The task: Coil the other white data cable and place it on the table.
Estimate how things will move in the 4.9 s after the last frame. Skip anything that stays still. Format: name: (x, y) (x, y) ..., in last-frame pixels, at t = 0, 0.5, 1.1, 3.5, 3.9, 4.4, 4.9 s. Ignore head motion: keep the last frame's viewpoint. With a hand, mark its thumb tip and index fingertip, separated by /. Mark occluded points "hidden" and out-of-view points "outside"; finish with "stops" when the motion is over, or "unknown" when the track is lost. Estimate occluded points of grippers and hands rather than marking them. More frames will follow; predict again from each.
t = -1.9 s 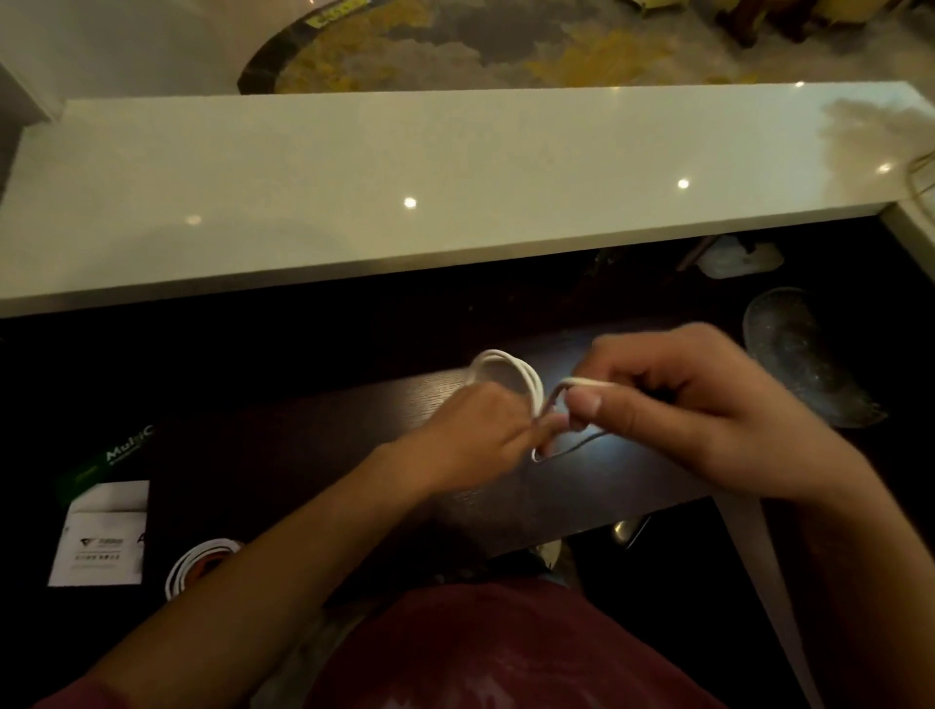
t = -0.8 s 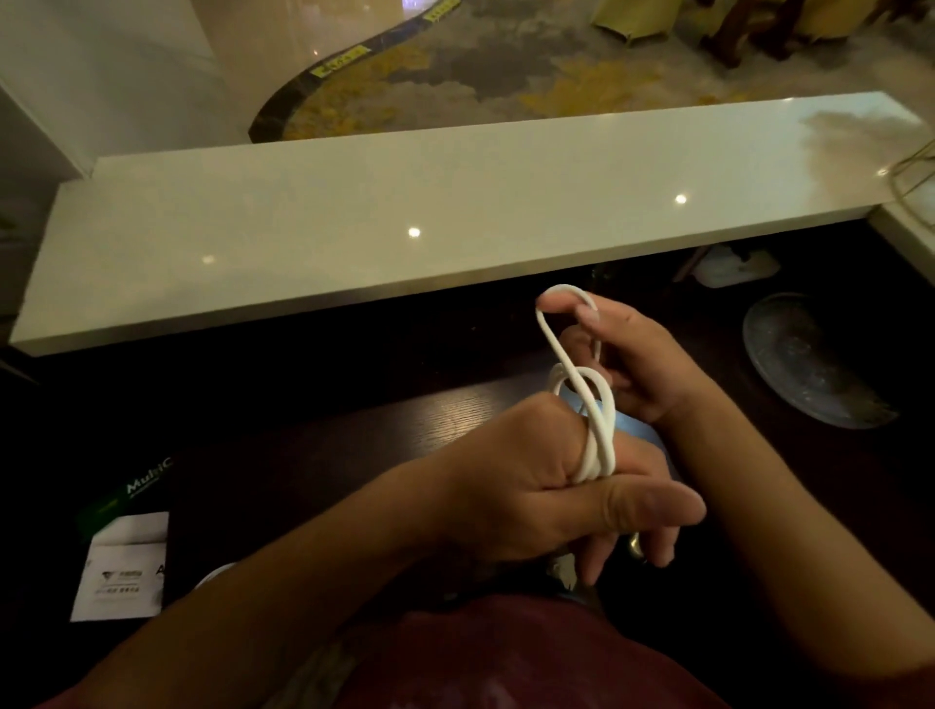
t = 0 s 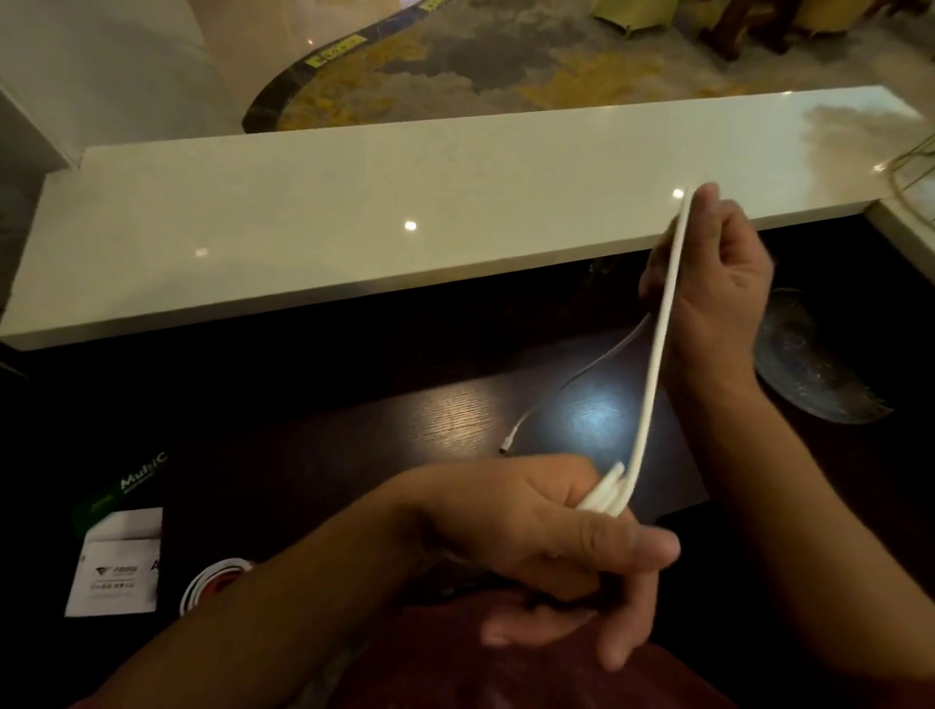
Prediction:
white data cable: (619, 482) (487, 346) (455, 333) (526, 314) (488, 316) (493, 333) (510, 337)
left hand: (680, 543)/(611, 644) (553, 307)/(618, 367) (506, 326)/(527, 364) (583, 334)/(605, 306) (541, 316)/(527, 361) (552, 349)/(534, 280) (560, 353)/(519, 378)
right hand: (694, 194)/(675, 249) (516, 384)/(532, 411) (528, 403)/(528, 424) (529, 400)/(541, 427) (573, 385)/(541, 385) (548, 439)/(534, 436) (601, 388)/(563, 359)

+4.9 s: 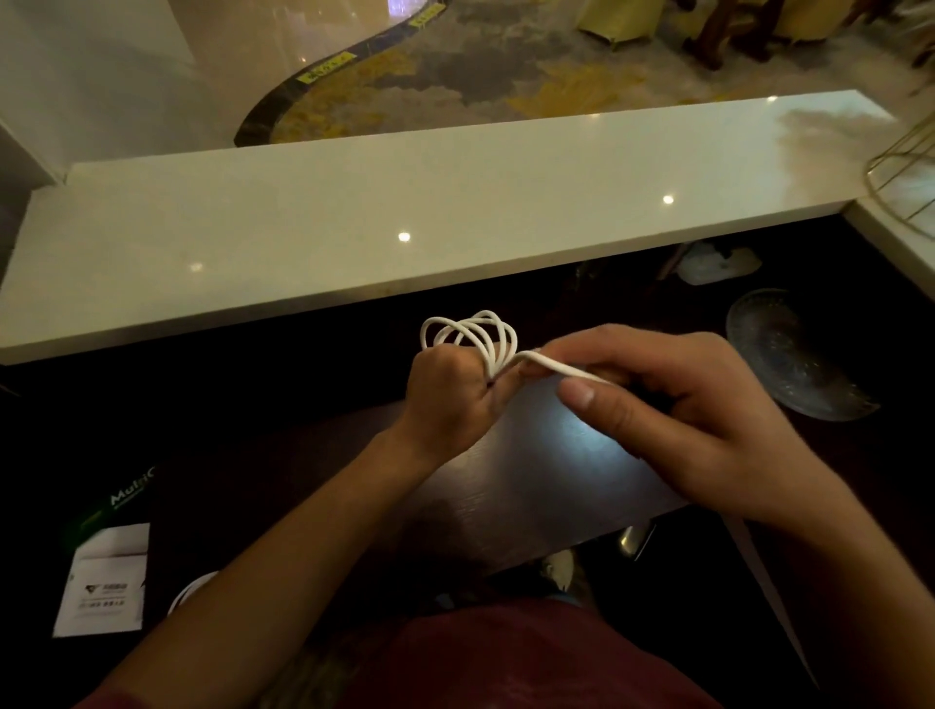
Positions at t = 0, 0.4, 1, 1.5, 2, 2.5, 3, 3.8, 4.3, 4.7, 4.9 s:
white data cable: (482, 338) (540, 372) (422, 263) (466, 303) (520, 391) (535, 387) (511, 376) (530, 390) (512, 402) (490, 394) (482, 378)
left hand: (532, 353)/(498, 380) (597, 398)/(539, 428) (452, 231)/(517, 254) (504, 292)/(539, 275) (540, 325)/(541, 426) (518, 317)/(543, 405) (505, 338)/(526, 379) (525, 366)/(525, 393) (511, 378)/(513, 387) (492, 353)/(498, 336) (471, 338)/(493, 314)
right hand: (565, 384)/(528, 357) (629, 250)/(615, 274) (523, 341)/(519, 373) (499, 379)/(501, 393) (526, 384)/(536, 307) (516, 365)/(517, 350) (523, 363)/(529, 353) (540, 334)/(534, 355) (540, 340)/(534, 364) (540, 324)/(534, 337) (541, 319)/(530, 335)

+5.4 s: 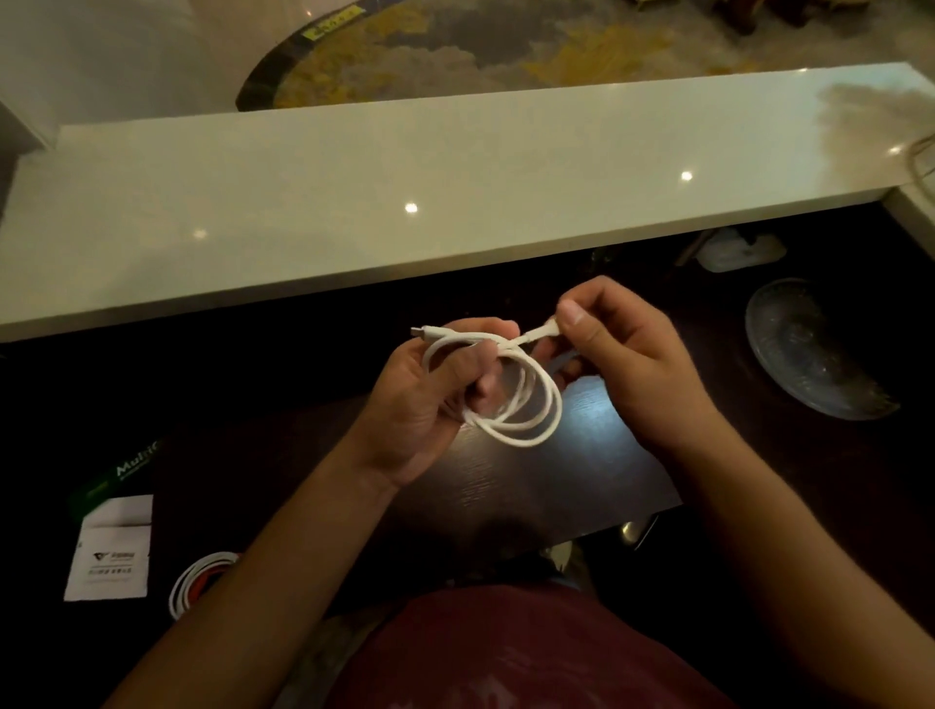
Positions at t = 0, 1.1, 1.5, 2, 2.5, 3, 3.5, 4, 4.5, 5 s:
white data cable: (500, 386) (522, 431) (534, 431) (480, 350) (499, 371) (504, 366) (498, 355) (496, 345) (511, 369) (499, 359)
left hand: (501, 349)/(516, 333) (522, 384)/(524, 401) (535, 380)/(547, 397) (473, 317)/(481, 331) (525, 368)/(517, 357) (488, 314)/(513, 344) (488, 311)/(489, 338) (500, 331)/(508, 317) (508, 326)/(508, 352) (499, 302)/(525, 329)
right hand: (565, 310)/(555, 327) (488, 367)/(487, 363) (514, 274)/(516, 284) (543, 354)/(557, 385) (566, 291)/(578, 338) (542, 305)/(533, 340) (514, 327)/(501, 335) (510, 350)/(519, 322) (531, 369)/(532, 338) (507, 334)/(512, 295)

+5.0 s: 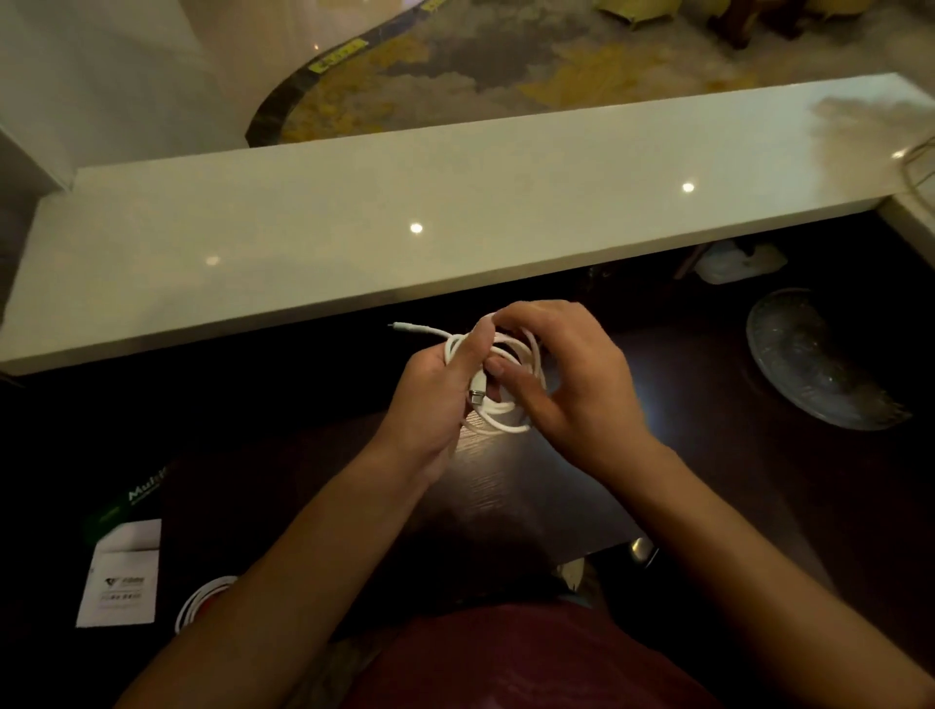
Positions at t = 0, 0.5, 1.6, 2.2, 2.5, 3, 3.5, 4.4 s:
white data cable: (489, 380) (478, 376) (510, 326) (504, 365) (511, 365) (519, 377) (503, 394) (511, 411)
left hand: (488, 325)/(515, 350) (476, 315)/(514, 336) (430, 312)/(457, 322) (454, 318)/(470, 292) (465, 359)/(489, 312) (498, 373)/(506, 363) (508, 402)/(518, 380) (493, 426)/(468, 461)
right hand: (496, 356)/(499, 319) (493, 341)/(491, 329) (570, 300)/(548, 324) (523, 318)/(544, 337) (526, 322)/(542, 335) (523, 331)/(535, 343) (512, 346)/(524, 357) (518, 345)/(521, 358)

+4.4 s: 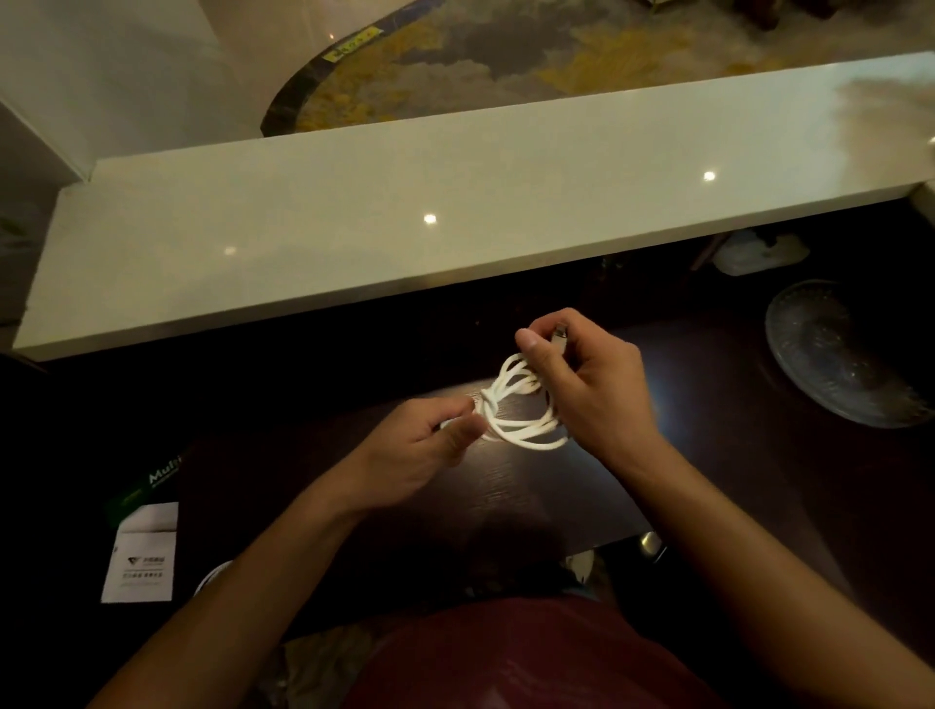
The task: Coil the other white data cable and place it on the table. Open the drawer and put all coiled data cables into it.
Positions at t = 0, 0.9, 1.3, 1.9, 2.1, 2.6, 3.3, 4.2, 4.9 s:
white data cable: (516, 402) (501, 407) (478, 397) (407, 452) (356, 511) (222, 590) (227, 596) stops
left hand: (496, 416)/(472, 452) (447, 397)/(423, 437) (461, 395)/(462, 385) (373, 463)/(376, 455) (319, 529)/(314, 516) (185, 610)/(183, 598) (194, 600)/(194, 593) (136, 560)/(128, 514) (392, 572)/(371, 489)
right hand: (524, 335)/(527, 349) (487, 344)/(499, 381) (482, 338)/(466, 352) (426, 437)/(419, 434) (377, 498)/(369, 492) (239, 575)/(233, 567) (240, 586)/(252, 573) (233, 550)/(250, 492) outside/(714, 650)

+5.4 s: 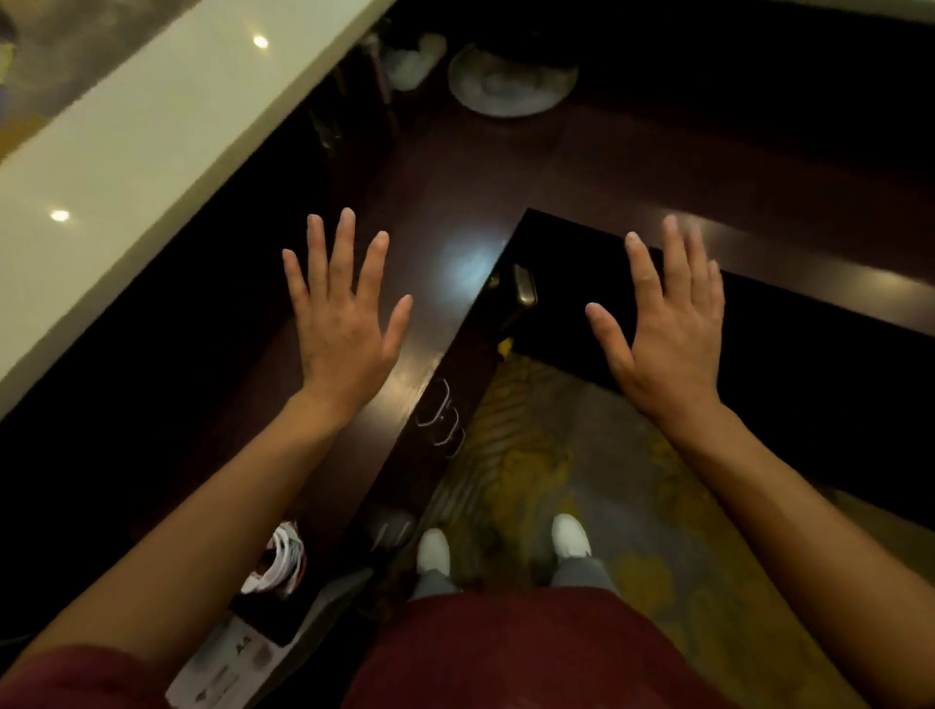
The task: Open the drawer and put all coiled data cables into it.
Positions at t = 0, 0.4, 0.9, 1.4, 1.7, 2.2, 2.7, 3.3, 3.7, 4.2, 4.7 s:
dark wooden drawer: (427, 398) (427, 398) (427, 398) (427, 398) (431, 401) (433, 401) (451, 415) (489, 433) (494, 441) stops
left hand: (406, 291)/(375, 231) (408, 348)/(390, 290) (416, 362)/(413, 317) (410, 356)/(405, 325) (410, 356)/(403, 326) (409, 356)/(402, 326) (409, 356)/(402, 326) (408, 356)/(403, 325) (408, 356)/(403, 325) (408, 357)/(404, 325) (385, 360)/(380, 318)
right hand: (599, 300)/(642, 235) (618, 393)/(674, 343) (585, 445)/(628, 416) (459, 425)/(480, 414) (433, 410)/(441, 413) (436, 413)/(436, 424) (481, 437)/(476, 443) (550, 468)/(542, 477) (568, 478)/(557, 486) (570, 479)/(562, 484) (561, 451)/(585, 408)

